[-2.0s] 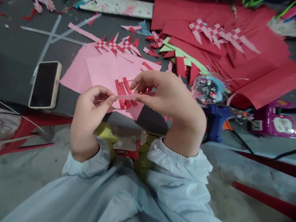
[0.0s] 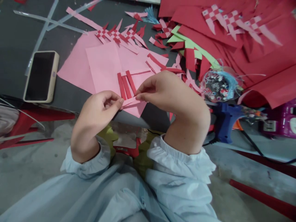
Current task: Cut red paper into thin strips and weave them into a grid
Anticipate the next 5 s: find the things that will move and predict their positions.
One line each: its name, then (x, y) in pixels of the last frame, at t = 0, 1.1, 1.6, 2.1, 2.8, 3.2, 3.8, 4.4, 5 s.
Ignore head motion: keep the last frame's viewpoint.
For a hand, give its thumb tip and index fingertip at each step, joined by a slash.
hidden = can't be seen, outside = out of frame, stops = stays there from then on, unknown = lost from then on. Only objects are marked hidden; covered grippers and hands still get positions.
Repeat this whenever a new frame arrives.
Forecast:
folded pink paper strip: (131, 101) (126, 97) (128, 95) (130, 96) (130, 95) (128, 93) (129, 91) (129, 89) (126, 83)
left hand: (126, 102)/(123, 105) (122, 102)/(119, 99) (115, 101)/(123, 98) (117, 104)/(125, 103) (126, 103)/(124, 100) (120, 98)/(123, 96) (120, 100)/(126, 101) (120, 101)/(127, 99) (127, 94)/(123, 95)
right hand: (138, 97)/(137, 101) (136, 91)/(133, 95) (139, 89)/(134, 91) (137, 90)/(136, 94) (138, 89)/(136, 82) (137, 88)/(137, 81) (138, 86)/(136, 79) (138, 83)/(135, 77) (133, 75)/(132, 75)

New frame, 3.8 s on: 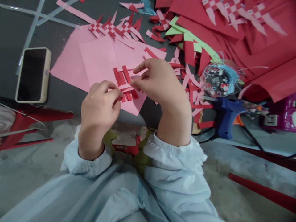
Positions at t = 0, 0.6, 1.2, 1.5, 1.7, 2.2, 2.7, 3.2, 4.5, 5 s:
folded pink paper strip: (126, 88) (125, 87) (123, 80) (113, 79) (113, 80) (119, 85) (119, 85) (119, 83) (117, 79) (120, 81)
left hand: (116, 98)/(123, 99) (117, 99)/(124, 97) (124, 92)/(120, 93) (119, 88)/(119, 91) (118, 87)/(118, 90) (118, 88)/(117, 90) (118, 88)/(118, 90) (121, 92)/(121, 92) (121, 93)/(123, 91) (121, 95)/(124, 88)
right hand: (135, 83)/(133, 76) (135, 80)/(132, 74) (129, 72)/(129, 71) (135, 72)/(133, 70) (141, 90)/(137, 86) (131, 97)/(128, 88) (132, 89)/(128, 89) (135, 77)/(129, 83) (132, 81)/(128, 86) (132, 88)/(128, 90)

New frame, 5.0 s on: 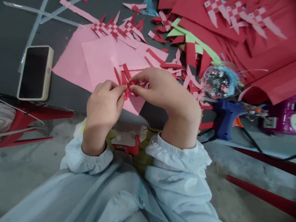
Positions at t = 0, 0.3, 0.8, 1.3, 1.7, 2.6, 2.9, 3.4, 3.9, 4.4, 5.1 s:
folded pink paper strip: (121, 80) (129, 88) (133, 88) (131, 85) (129, 80) (132, 84) (132, 86) (130, 82) (134, 85) (129, 83) (123, 78)
left hand: (122, 94)/(126, 88) (123, 95)/(125, 91) (124, 95)/(124, 84) (130, 94)/(126, 91) (130, 89)/(125, 92) (130, 88)/(125, 90) (129, 88)/(125, 92) (130, 88)/(125, 92) (130, 90)/(125, 90) (130, 91)/(125, 89) (130, 94)/(125, 91)
right hand: (133, 88)/(129, 89) (146, 87)/(133, 77) (145, 88)/(135, 75) (141, 80)/(137, 71) (136, 79)/(132, 70) (144, 89)/(138, 83) (144, 94)/(135, 86) (147, 87)/(138, 85) (153, 75)/(144, 68) (146, 86)/(133, 84) (146, 81)/(147, 70)

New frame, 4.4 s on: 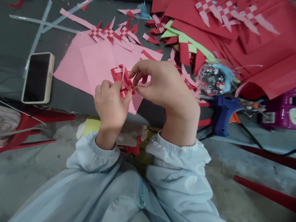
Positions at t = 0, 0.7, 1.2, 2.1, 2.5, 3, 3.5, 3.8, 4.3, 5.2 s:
folded pink paper strip: (126, 84) (120, 80) (131, 87) (126, 86) (128, 89) (128, 88) (126, 84) (126, 84) (124, 83) (105, 73)
left hand: (127, 92)/(123, 90) (128, 95)/(123, 92) (133, 106)/(134, 102) (134, 109)/(136, 103) (135, 109)/(137, 104) (136, 110)/(138, 101) (137, 111)/(139, 103) (115, 99)/(122, 93) (117, 102)/(123, 92) (118, 100)/(120, 85)
right hand: (142, 86)/(129, 85) (142, 82)/(142, 71) (149, 84)/(138, 76) (142, 82)/(136, 83) (146, 85)/(138, 85) (145, 83)/(137, 85) (145, 78)/(137, 80) (144, 84)/(137, 78) (140, 73)/(133, 73) (130, 99)/(128, 91)

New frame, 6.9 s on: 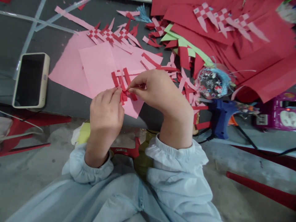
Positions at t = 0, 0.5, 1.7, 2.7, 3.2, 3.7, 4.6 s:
folded pink paper strip: (121, 81) (127, 86) (129, 84) (126, 89) stops
left hand: (121, 105)/(122, 90) (121, 105)/(123, 90) (118, 105)/(122, 93) (128, 110)/(133, 101) stops
right hand: (131, 89)/(128, 94) (135, 77)/(131, 83) (141, 83)/(135, 79) (139, 83)/(138, 81) (139, 86)/(140, 85) (144, 84)/(140, 84) (147, 83)/(139, 82)

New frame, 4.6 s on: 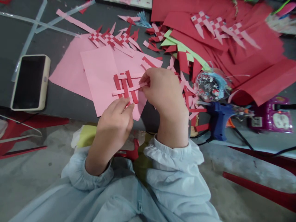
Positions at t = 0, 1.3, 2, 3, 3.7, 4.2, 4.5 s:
folded pink paper strip: (128, 90) (126, 90) (124, 91) (124, 86) (124, 83) (127, 75) (123, 74)
red and pink paper strip grid: (125, 88) (125, 87) (124, 87) (125, 85) (124, 86) (126, 80) (121, 81)
left hand: (130, 114)/(136, 105) (131, 115)/(135, 106) (126, 118)/(135, 105) (131, 116)/(135, 104) (137, 119)/(141, 107) (126, 110)/(133, 105) (112, 101)/(87, 78)
right hand: (148, 86)/(140, 84) (146, 87)/(136, 79) (140, 84)/(136, 78) (142, 80)/(137, 73) (142, 78)/(138, 72) (144, 71)/(141, 65) (141, 70)/(143, 62)

